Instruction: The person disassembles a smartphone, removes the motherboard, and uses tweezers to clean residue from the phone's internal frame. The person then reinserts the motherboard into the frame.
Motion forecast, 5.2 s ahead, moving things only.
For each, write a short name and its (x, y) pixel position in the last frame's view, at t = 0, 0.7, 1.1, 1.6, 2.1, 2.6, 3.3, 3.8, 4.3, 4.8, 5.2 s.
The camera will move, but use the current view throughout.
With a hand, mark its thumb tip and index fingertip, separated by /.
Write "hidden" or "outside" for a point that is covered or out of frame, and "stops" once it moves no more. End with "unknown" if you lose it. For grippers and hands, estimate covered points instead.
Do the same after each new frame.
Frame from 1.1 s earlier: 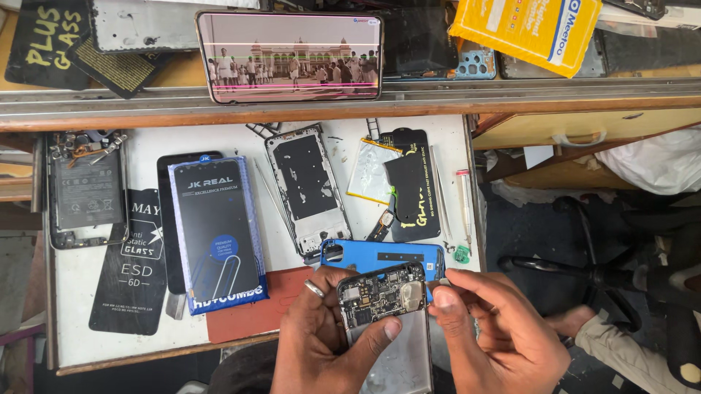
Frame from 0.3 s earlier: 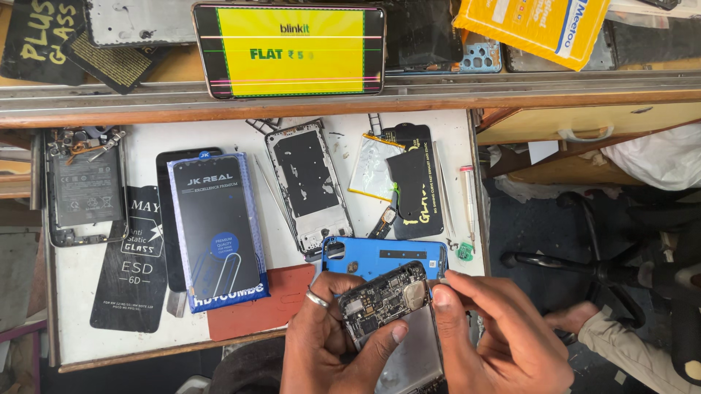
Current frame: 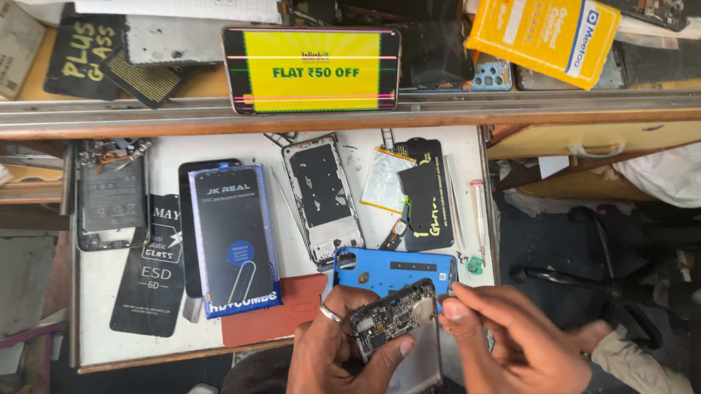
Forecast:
smartphone frame with exposed motherboard: (402, 341) (396, 337) (396, 348) (396, 349) (392, 342) (387, 346) (400, 337) (399, 344) (399, 348) (395, 350) (393, 355)
left hand: (405, 338)/(380, 304) (403, 341)/(389, 284) (406, 351)/(396, 301) (399, 352)/(395, 295) (400, 344)/(396, 287) (396, 342)/(390, 278) (369, 316)/(366, 280) (375, 319)/(389, 294) (377, 323)/(383, 304) (376, 313)/(378, 304) (380, 326)/(375, 306)
right hand: (450, 304)/(461, 285) (450, 307)/(461, 283) (448, 314)/(456, 293) (456, 306)/(449, 291) (466, 291)/(449, 274) (428, 303)/(413, 285) (446, 294)/(427, 272) (447, 304)/(432, 281) (442, 313)/(435, 288) (469, 317)/(431, 289) (446, 338)/(425, 291)

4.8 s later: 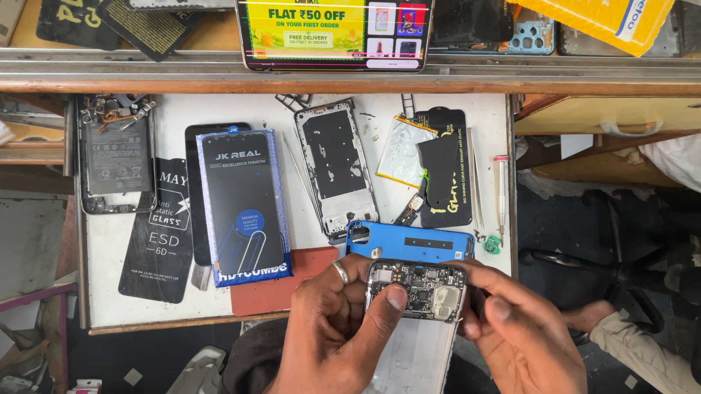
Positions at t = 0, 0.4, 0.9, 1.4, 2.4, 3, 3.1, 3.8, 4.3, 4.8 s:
smartphone frame with exposed motherboard: (414, 327) (414, 333) (413, 337) (409, 336) (425, 350) (435, 357) (435, 357) (438, 358) stops
left hand: (398, 289)/(400, 280) (403, 303)/(397, 281) (402, 316)/(392, 273) (404, 325)/(393, 274) (427, 342)/(415, 332) (433, 351)/(418, 346) (435, 353)/(421, 340) (435, 353)/(412, 338) (436, 352)/(411, 340) (430, 353)/(411, 334)
right hand: (495, 298)/(453, 267) (472, 319)/(449, 269) (465, 317)/(446, 273) (458, 326)/(443, 272) (463, 363)/(476, 354) (465, 369)/(477, 354) (466, 369)/(478, 353) (472, 367)/(481, 347) (463, 361)/(465, 338) (464, 358)/(470, 338)

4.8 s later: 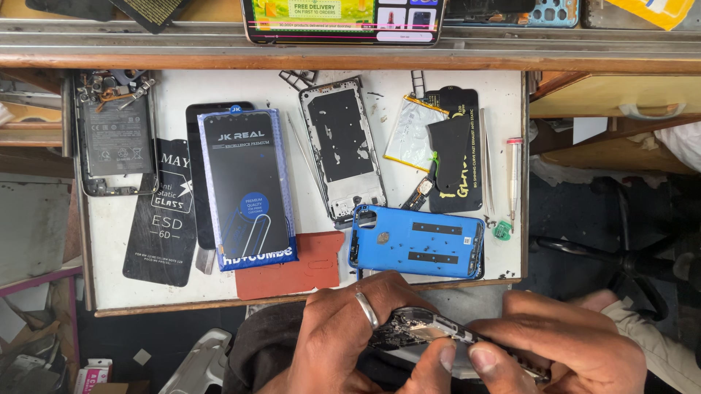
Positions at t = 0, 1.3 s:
left hand: (445, 340)/(425, 320) (424, 333)/(404, 329)

